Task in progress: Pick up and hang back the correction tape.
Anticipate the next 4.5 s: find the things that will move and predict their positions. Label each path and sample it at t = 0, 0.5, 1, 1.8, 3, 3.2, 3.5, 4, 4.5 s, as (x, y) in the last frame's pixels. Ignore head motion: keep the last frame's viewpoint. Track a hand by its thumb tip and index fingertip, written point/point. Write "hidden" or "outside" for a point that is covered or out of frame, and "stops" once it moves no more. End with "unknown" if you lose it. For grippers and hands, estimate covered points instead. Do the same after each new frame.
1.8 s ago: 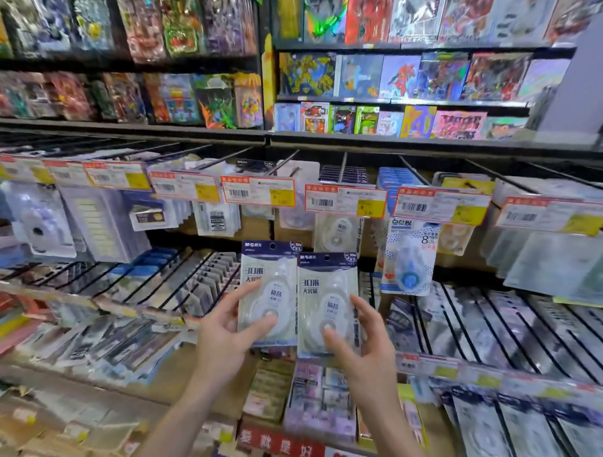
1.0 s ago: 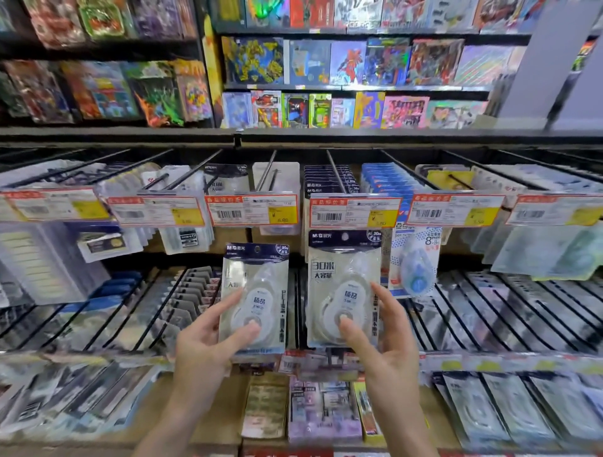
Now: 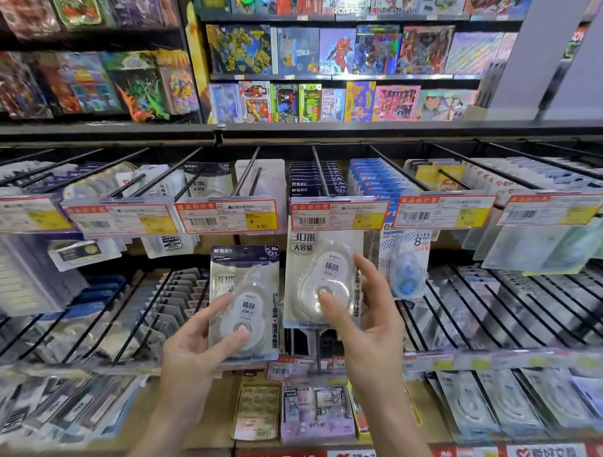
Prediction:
white correction tape pack with navy header: (324, 267) (323, 274) (321, 268) (315, 266) (317, 257) (318, 260) (324, 265) (320, 256) (318, 245)
white correction tape pack with navy header: (244, 303) (240, 303) (245, 303) (239, 300) (241, 294) (241, 293) (247, 294) (244, 294) (236, 288)
left hand: (252, 333)/(237, 295) (245, 336)/(233, 296) (249, 335)/(238, 297) (249, 334)/(230, 293) (248, 335)/(233, 289) (253, 333)/(234, 292) (253, 333)/(237, 290) (253, 327)/(233, 291) (240, 322)/(227, 286)
right hand: (319, 294)/(350, 253) (322, 309)/(350, 265) (322, 303)/(352, 261) (320, 305)/(351, 260) (321, 307)/(347, 261) (319, 311)/(351, 263) (319, 317)/(351, 270) (320, 299)/(352, 257) (319, 280)/(343, 250)

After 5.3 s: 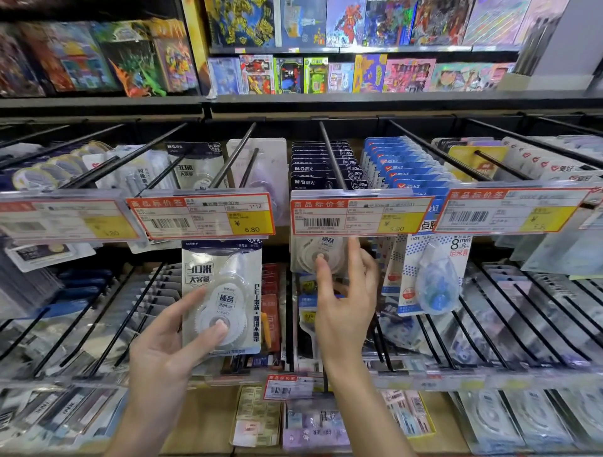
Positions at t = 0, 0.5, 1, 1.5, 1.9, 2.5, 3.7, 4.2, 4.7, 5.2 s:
white correction tape pack with navy header: (221, 296) (224, 312) (294, 334) (342, 339) (357, 308) (349, 300) (331, 248) (332, 236) (329, 245) (329, 245)
left hand: (234, 337)/(213, 289) (238, 367)/(215, 309) (293, 385)/(290, 335) (338, 368)/(325, 314) (357, 338)/(328, 280) (344, 337)/(311, 291) (324, 276)/(295, 258) (326, 267)/(298, 249) (316, 369)/(298, 320) outside
right hand: (321, 261)/(350, 233) (318, 264)/(353, 230) (350, 352)/(364, 341) (360, 374)/(369, 363) (351, 374)/(370, 372) (352, 376)/(371, 371) (353, 377)/(372, 370) (352, 375)/(371, 372) (351, 381)/(375, 352) outside

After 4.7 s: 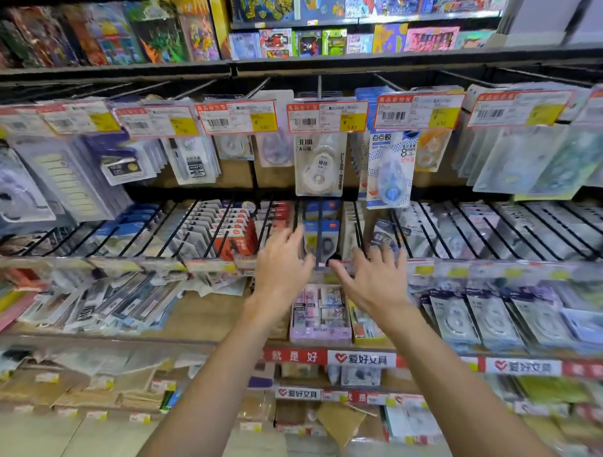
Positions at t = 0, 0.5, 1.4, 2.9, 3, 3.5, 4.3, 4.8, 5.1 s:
left hand: (309, 250)/(298, 220) (369, 357)/(369, 329) outside outside outside outside outside outside outside
right hand: (333, 257)/(356, 252) (394, 374)/(413, 350) outside outside outside outside outside outside outside

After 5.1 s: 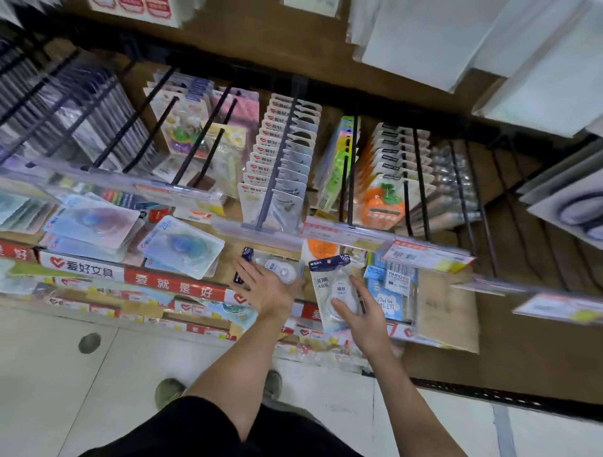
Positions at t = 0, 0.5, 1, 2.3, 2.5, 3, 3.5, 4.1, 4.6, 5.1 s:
white correction tape pack with navy header: (336, 292) (340, 298) (317, 297) outside outside outside outside outside outside outside
white correction tape pack with navy header: (270, 269) (271, 265) (266, 291) outside outside outside hidden outside hidden outside
left hand: (305, 274)/(247, 262) (298, 278)/(264, 264) (284, 319)/(267, 284) outside outside outside unknown
right hand: (335, 301)/(348, 279) (336, 306)/(352, 285) (315, 306)/(329, 285) outside outside outside outside outside outside outside

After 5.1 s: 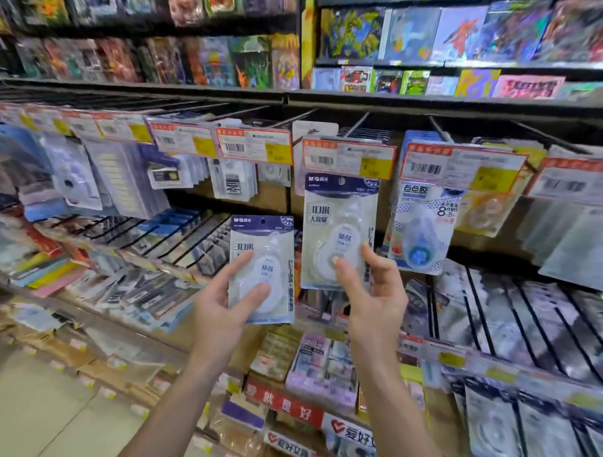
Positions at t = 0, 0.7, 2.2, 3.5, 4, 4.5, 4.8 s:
white correction tape pack with navy header: (338, 233) (335, 205) (307, 207) (308, 207) (318, 207) (325, 201) (329, 195)
white correction tape pack with navy header: (262, 269) (267, 243) (261, 236) (264, 228) (258, 229) (255, 225) (251, 222)
left hand: (268, 286)/(254, 252) (270, 260)/(261, 228) (264, 253)/(259, 222) (267, 246)/(262, 214) (262, 245)/(255, 215) (256, 241)/(252, 212) (253, 238)/(246, 209)
right hand: (344, 260)/(355, 253) (345, 240)/(360, 232) (328, 241)/(346, 234) (328, 237)/(348, 230) (331, 239)/(347, 233) (338, 231)/(352, 225) (341, 225)/(353, 220)

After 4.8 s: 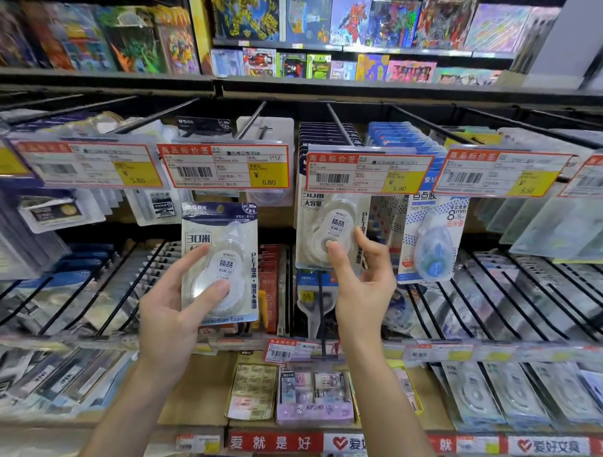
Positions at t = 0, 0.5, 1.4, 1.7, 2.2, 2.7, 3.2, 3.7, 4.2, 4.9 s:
white correction tape pack with navy header: (220, 263) (217, 259) (268, 304) (320, 268) (338, 237) (340, 249) (343, 245) (328, 244) (331, 228) (334, 218)
left hand: (227, 283)/(209, 246) (224, 285)/(212, 249) (268, 347)/(264, 285) (329, 303)/(313, 249) (345, 266)/(329, 214) (351, 281)/(332, 226) (353, 277)/(332, 220) (333, 268)/(307, 226) (331, 258)/(311, 230) (330, 254)/(311, 248)
right hand: (334, 243)/(348, 235) (329, 239)/(342, 229) (332, 304)/(340, 287) (347, 331)/(366, 314) (343, 330)/(363, 323) stops

